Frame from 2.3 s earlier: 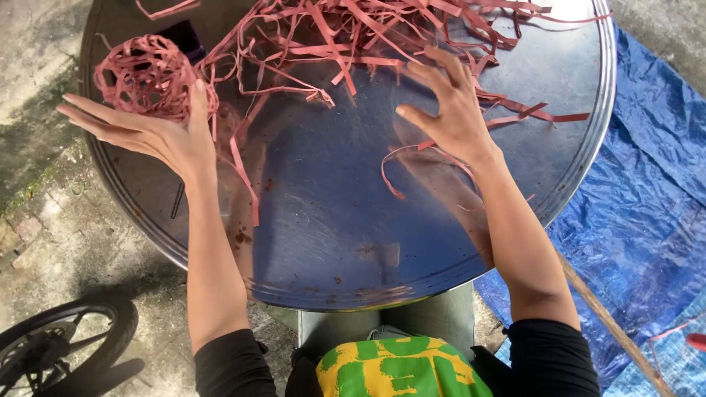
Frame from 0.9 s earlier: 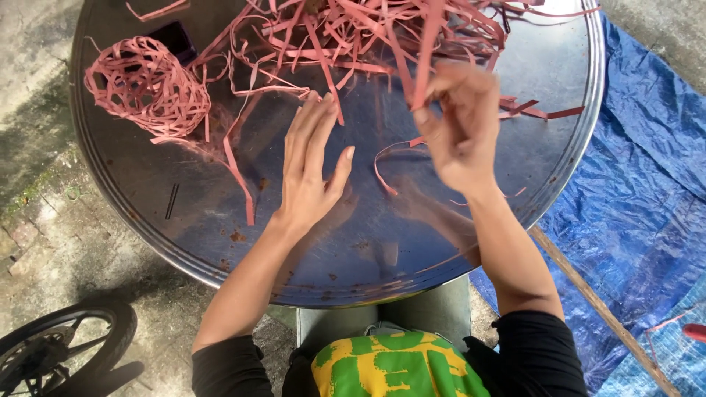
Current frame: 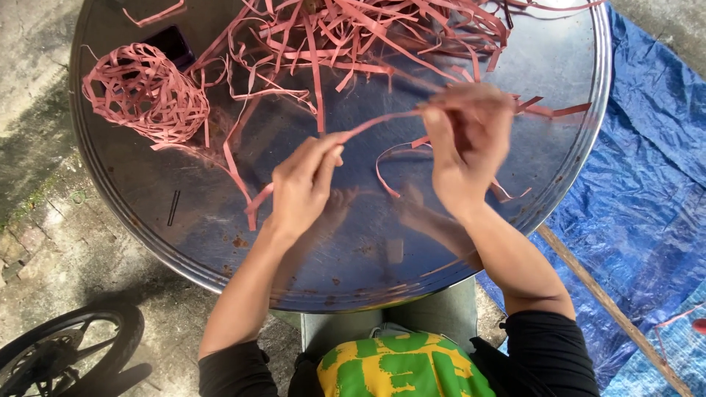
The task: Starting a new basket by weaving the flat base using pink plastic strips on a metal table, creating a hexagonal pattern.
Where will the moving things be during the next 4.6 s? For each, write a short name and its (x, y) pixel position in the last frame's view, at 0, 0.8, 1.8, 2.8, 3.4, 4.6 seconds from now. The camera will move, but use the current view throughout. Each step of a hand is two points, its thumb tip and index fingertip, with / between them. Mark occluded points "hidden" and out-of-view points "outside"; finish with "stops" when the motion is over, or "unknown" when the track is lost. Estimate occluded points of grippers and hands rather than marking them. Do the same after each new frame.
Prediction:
pink plastic strip: (381, 119) (322, 103) (292, 134) (353, 144) (359, 154) (357, 142)
left hand: (337, 149)/(347, 136) (341, 133)/(337, 129) (275, 119)/(249, 75) (333, 139)/(340, 110) (335, 149)/(340, 103) (331, 139)/(319, 100)
right hand: (428, 107)/(450, 107) (378, 142)/(372, 145) (377, 149)/(365, 164) (394, 100)/(373, 97) (393, 103)/(373, 96) (389, 103)/(383, 98)

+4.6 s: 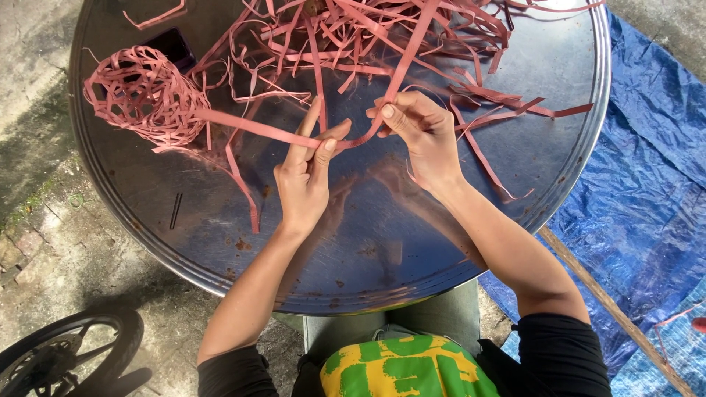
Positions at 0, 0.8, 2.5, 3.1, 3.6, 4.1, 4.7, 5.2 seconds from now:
pink plastic strip: (353, 143) (408, 107) (336, 118) (312, 113) (273, 97) (330, 113) (346, 125) (342, 129)
pink plastic strip: hidden hidden hidden (343, 72) (266, 99) (309, 125) (318, 131) (288, 146)
left hand: (328, 142)/(315, 102) (342, 159)/(374, 131) (345, 139)/(349, 123) (313, 123)/(316, 101) (271, 117)/(273, 87) (330, 129)/(332, 103) (321, 135)/(345, 117) (237, 123)/(244, 76)
right hand: (385, 105)/(379, 100) (413, 85)/(409, 84) outside (405, 134)/(402, 126) (355, 173)/(346, 172) (354, 183)/(352, 178) (347, 175)/(329, 165) (342, 190)/(327, 182)

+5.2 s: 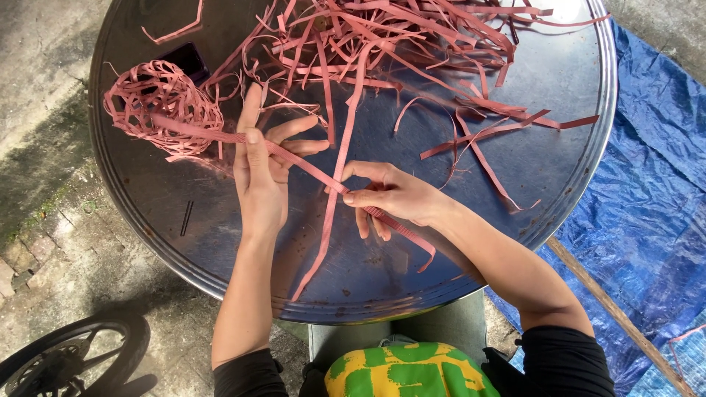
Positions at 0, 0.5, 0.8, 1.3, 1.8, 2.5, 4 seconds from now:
pink plastic strip: (345, 141) (340, 144) (344, 142) (340, 145) (361, 132) (352, 131) (373, 136)
pink plastic strip: (292, 158) (303, 166) (287, 152) (291, 160) (327, 107) (310, 111) (335, 120)
left hand: (244, 135)/(251, 91) (261, 129)/(259, 85) (235, 121)/(219, 84) (246, 124)/(270, 106) (339, 156)/(348, 135) (344, 153)/(350, 147) (369, 163)/(361, 171)
right hand: (345, 201)/(330, 193) (343, 205)/(330, 195) (347, 197)/(329, 185) (345, 204)/(325, 191) (358, 164)/(349, 142) (354, 167)/(341, 132) (460, 85)/(464, 76)

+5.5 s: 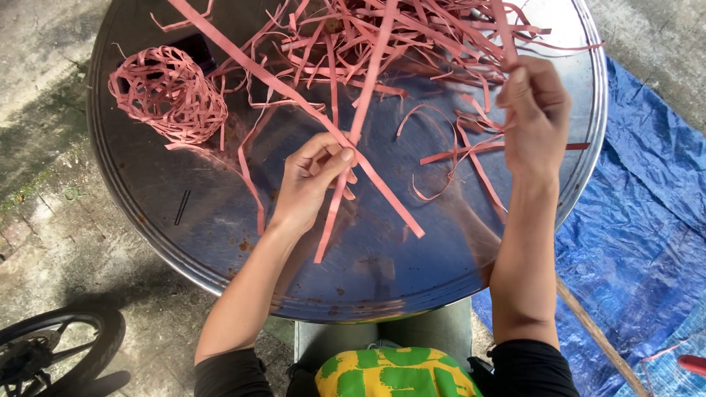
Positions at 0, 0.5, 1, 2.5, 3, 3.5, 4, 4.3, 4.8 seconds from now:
pink plastic strip: (356, 130) (391, 160) (364, 135) (383, 137) (364, 136) (327, 118) (334, 121) (354, 130) (279, 101)
pink plastic strip: (312, 111) (344, 112) (323, 117) (326, 119) (314, 121) (288, 125) (285, 140) (305, 141) (245, 117)
pink plastic strip: (504, 33) (325, 134) (340, 140) (345, 146) (409, 52) (456, 68) (479, 42) (395, 85) (390, 87)
left hand: (349, 155)/(353, 149) (375, 179)/(381, 166) (355, 161)/(353, 157) (364, 162)/(365, 156) (352, 155)/(356, 150) (324, 145)/(323, 144) (329, 151)/(330, 144) (346, 153)/(348, 147) (281, 130)/(285, 120)
right hand: (514, 72)/(507, 67) (420, 137)/(408, 137) (444, 135)/(428, 132) (382, 146)/(375, 148) (469, 98)/(469, 86) (499, 102)/(496, 87) (507, 71)/(498, 60) (428, 106)/(414, 108) (427, 105)/(416, 105)

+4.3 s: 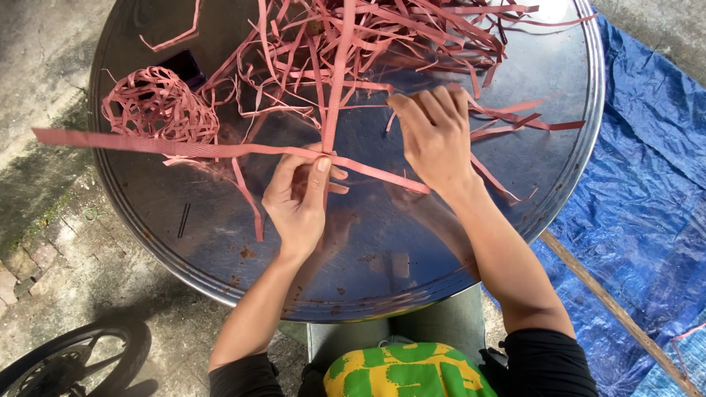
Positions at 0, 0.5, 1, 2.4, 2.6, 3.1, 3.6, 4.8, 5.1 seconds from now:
pink plastic strip: (330, 135) (254, 113) (291, 136) (320, 136) (334, 137) (360, 149) (364, 160) (375, 167) (377, 159)
pink plastic strip: (281, 150) (222, 132) (251, 177) (275, 145) (289, 144) (305, 147) (311, 157) (316, 149) (320, 150)
pink plastic strip: (370, 85) (367, 87) (326, 98) (361, 68) (348, 74) (343, 121) (344, 190) (397, 220) (368, 191)
left hand: (323, 159)/(325, 152) (258, 141)/(262, 131) (287, 166)/(288, 154) (316, 161)/(321, 158) (329, 166)/(334, 161) (347, 175)/(352, 174) (352, 178)/(357, 170) (361, 181)/(364, 175) (362, 179)/(365, 172)
right hand: (405, 103)/(391, 106) (405, 101)/(394, 103) (366, 105)/(343, 100) (400, 84)/(388, 84) (382, 88)/(378, 84) (393, 117)/(379, 111) (373, 143)/(357, 152) (408, 147)/(400, 156) (397, 133)/(385, 146)

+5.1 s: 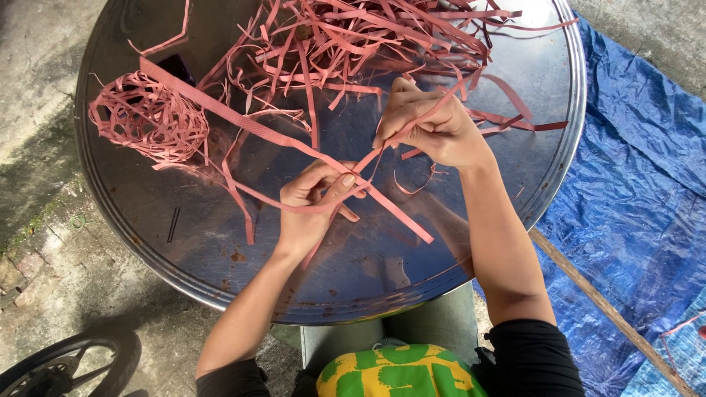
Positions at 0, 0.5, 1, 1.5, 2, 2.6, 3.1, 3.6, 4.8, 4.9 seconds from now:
pink plastic strip: (367, 159) (339, 138) (339, 138) (324, 134) (282, 126) (262, 122) (257, 123) (242, 117) (218, 118) (206, 117)
pink plastic strip: (311, 151) (283, 144) (283, 152) (277, 144) (233, 144) (206, 150) (205, 147) (193, 140) (174, 145) (166, 145)
pink plastic strip: (359, 190) (322, 156) (324, 156) (316, 150) (288, 127) (267, 124) (256, 130) (242, 120) (223, 118) (211, 114)
pink plastic strip: hidden hidden hidden hidden hidden hidden hidden outside (456, 118) (465, 136)
left hand: (353, 179)/(356, 172) (327, 167)/(329, 147) (328, 169)/(328, 151) (311, 158)/(317, 150) (272, 149)/(284, 137) (251, 150)/(270, 141) (247, 148)/(264, 134) (235, 141)/(253, 132) (218, 146)/(222, 131) (207, 143)/(215, 132)
right hand: (386, 133)/(375, 146) (370, 118)/(360, 128) (358, 128)/(342, 138) (347, 128)/(328, 133) (489, 23)/(488, 9) (471, 49)/(463, 43) (499, 46)/(478, 23) outside (518, 76)/(525, 75) (533, 86)/(536, 80)

